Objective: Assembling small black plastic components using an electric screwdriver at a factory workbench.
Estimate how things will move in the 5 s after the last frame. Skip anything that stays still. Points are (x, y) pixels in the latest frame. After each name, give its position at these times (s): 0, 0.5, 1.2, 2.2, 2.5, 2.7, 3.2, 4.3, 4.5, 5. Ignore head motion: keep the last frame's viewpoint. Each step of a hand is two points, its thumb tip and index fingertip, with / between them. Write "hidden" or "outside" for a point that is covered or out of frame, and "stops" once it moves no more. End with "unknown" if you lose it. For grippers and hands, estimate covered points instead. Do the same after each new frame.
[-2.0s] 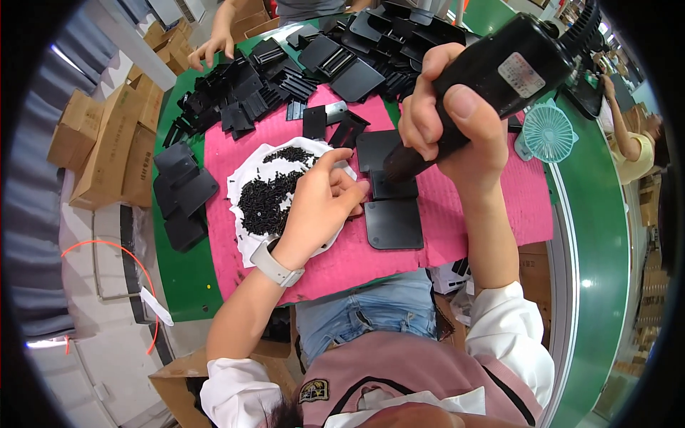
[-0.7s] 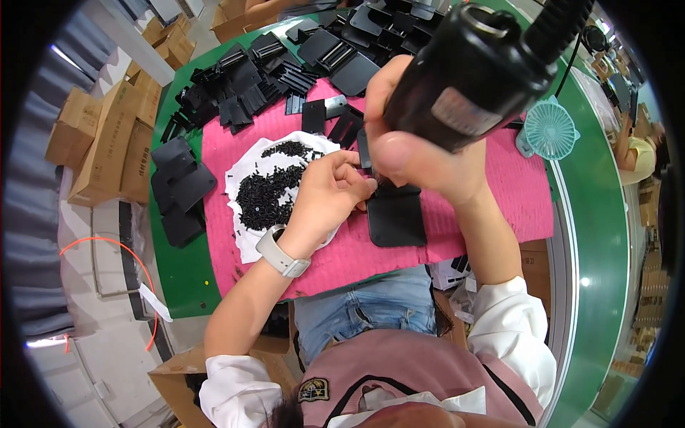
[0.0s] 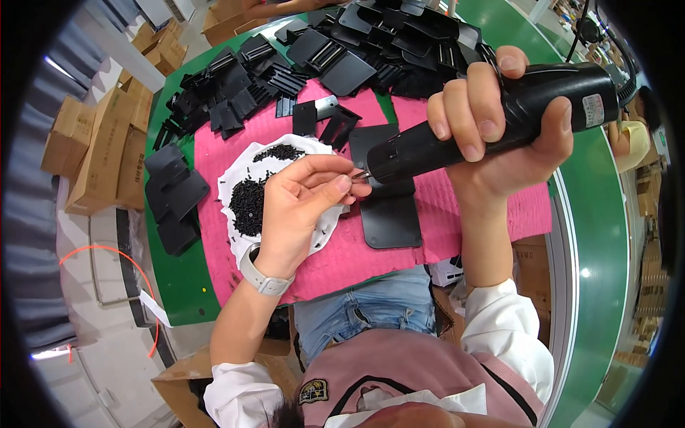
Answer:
black electric screwdriver: (492, 120) (486, 122) (507, 98) (522, 115) (482, 117) (458, 116) (487, 119) stops
black hinged plastic stand: (386, 190) (386, 190) (387, 185) (389, 186) (386, 188) (384, 190) (307, 169) hidden hidden hidden
black hinged plastic stand: (331, 59) (331, 59) (331, 59) (331, 59) (331, 59) (331, 59) (331, 59) (316, 58) (318, 56) (236, 104)
left hand: (348, 179)/(351, 164) (361, 201)/(362, 167) (370, 205)/(359, 166) (369, 200)/(359, 168) (421, 206)/(387, 153) (404, 196)/(376, 143) (305, 149)/(300, 125) (175, 410)/(175, 406) (129, 335)/(126, 330) (219, 115)/(231, 97)
right hand: (577, 118)/(512, 57) (549, 88)/(493, 52) (497, 80)/(455, 66) (472, 135)/(437, 86) (468, 103)/(473, 68) (444, 119)/(464, 75) (359, 211)/(340, 191) (325, 73)/(329, 47) (326, 66)/(336, 31) (267, 92)/(260, 74)

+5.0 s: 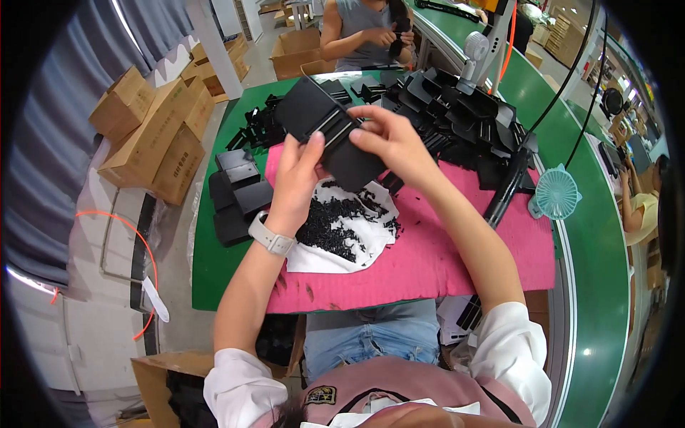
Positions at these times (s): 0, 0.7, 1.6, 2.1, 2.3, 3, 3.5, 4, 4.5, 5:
black electric screwdriver: (511, 182) (511, 182) (511, 182) (511, 182) (511, 182) (511, 182) (505, 193) (512, 164) (503, 168) (503, 170)
black hinged plastic stand: (333, 133) (329, 163) (351, 190) (349, 185) (349, 184) (432, 227) stops
small black cover plate: (374, 150) (380, 130) (355, 183) (354, 177) (355, 175) (436, 220) stops
left hand: (317, 136)/(324, 126) (308, 150)/(320, 145) (335, 171)/(349, 162) (334, 168)/(346, 159) (331, 167)/(345, 161) (346, 212)/(339, 194) (339, 190)/(335, 189) (395, 227)/(395, 221) (399, 240)/(399, 233) (403, 235)/(404, 228)
right hand: (357, 131)/(351, 115) (382, 117)/(370, 116) (347, 176)/(345, 158) (366, 195)/(368, 172) (365, 189)/(368, 170) (443, 238)/(446, 220) (507, 173)/(525, 171) (522, 152)/(499, 131) (556, 160)/(501, 126) (543, 146)/(502, 126)

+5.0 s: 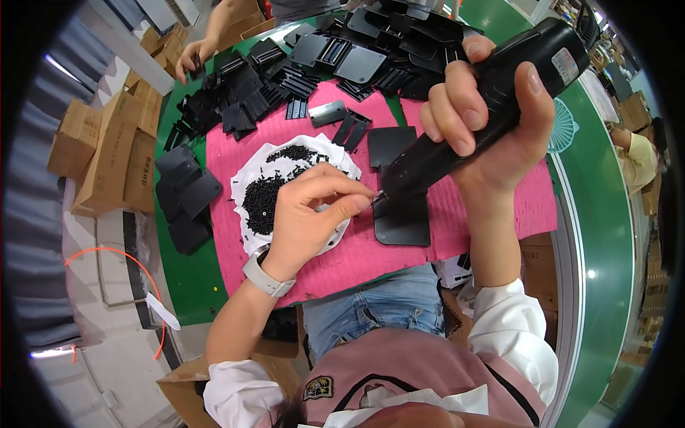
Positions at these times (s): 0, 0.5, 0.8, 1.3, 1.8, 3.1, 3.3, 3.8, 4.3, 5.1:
black electric screwdriver: (484, 109) (488, 90) (447, 74) (443, 94) (494, 115) (517, 99) (513, 97) (508, 94) (492, 113) hidden
black hinged plastic stand: (398, 189) (400, 189) (403, 192) (402, 194) (400, 188) (400, 186) (401, 188) (401, 185) (405, 187) (333, 204)
left hand: (366, 205)/(366, 196) (384, 187)/(375, 193) (385, 187)/(374, 197) (383, 186)/(374, 194) (381, 198)/(374, 192) (389, 212)/(377, 183) (388, 214)/(377, 183) (386, 210)/(374, 185) (387, 203)/(370, 186) (297, 219)/(288, 180)
right hand: (539, 70)/(471, 44) (440, 106)/(416, 74) (383, 115)/(385, 95) (370, 146)/(378, 108) (554, 87)/(499, 54) (475, 111)/(458, 95) (471, 111)/(453, 94) (463, 118)/(448, 104) (486, 98)/(483, 81) (368, 230)/(343, 154)

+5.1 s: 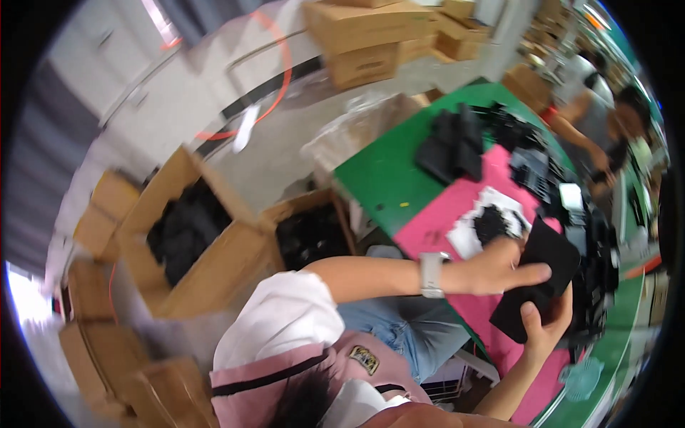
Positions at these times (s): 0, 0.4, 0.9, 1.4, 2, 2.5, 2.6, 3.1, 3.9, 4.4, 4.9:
black hinged plastic stand: (535, 280) (396, 188) (201, 229) hidden hidden hidden hidden hidden hidden hidden hidden
black hinged plastic stand: (574, 220) (574, 220) (574, 220) (575, 214) (537, 206) (535, 210) (533, 211) (541, 220) (577, 290) (544, 322) (541, 320)
small black cover plate: (545, 236) (545, 236) (545, 236) (545, 236) (558, 229) (571, 222) (574, 220) (557, 226) (582, 291) (549, 320) (548, 319)
left hand: (546, 270)/(546, 248) (383, 175)/(374, 188) (191, 218)/(193, 225) (275, 120)/(278, 114) (537, 195)/(540, 190) (528, 203)/(528, 197) (529, 206)/(530, 198) (533, 217)/(532, 205) (524, 273)/(536, 254) (514, 285)/(519, 281) (523, 268)/(524, 262)
right hand: (531, 309)/(555, 270) (555, 296)/(537, 277) (533, 290)/(531, 288) (565, 224)/(587, 217) (548, 242)/(561, 229) (560, 232)/(563, 221) (574, 228)/(578, 225) (552, 234)/(559, 223) (574, 298)/(559, 295) (546, 322)/(531, 344) (546, 317)/(536, 340)

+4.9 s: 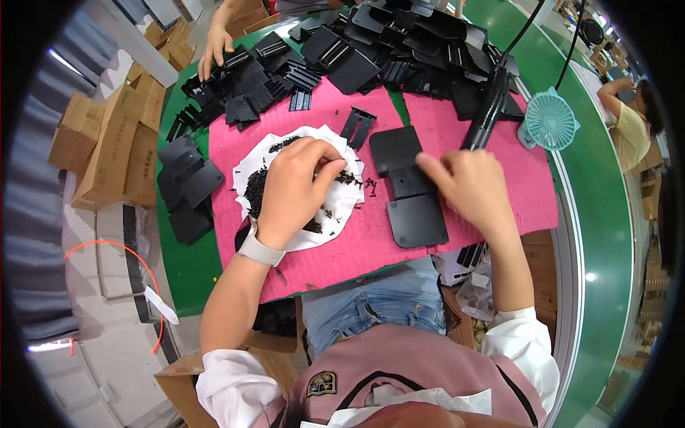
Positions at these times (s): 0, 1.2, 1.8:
black electric screwdriver: (486, 110) (522, 99) (505, 125)
left hand: (342, 167)/(334, 163) (358, 166)/(366, 166) (368, 185)/(371, 167)
right hand: (430, 153)/(454, 173) (614, 117)/(510, 17) (595, 175)/(525, 75)

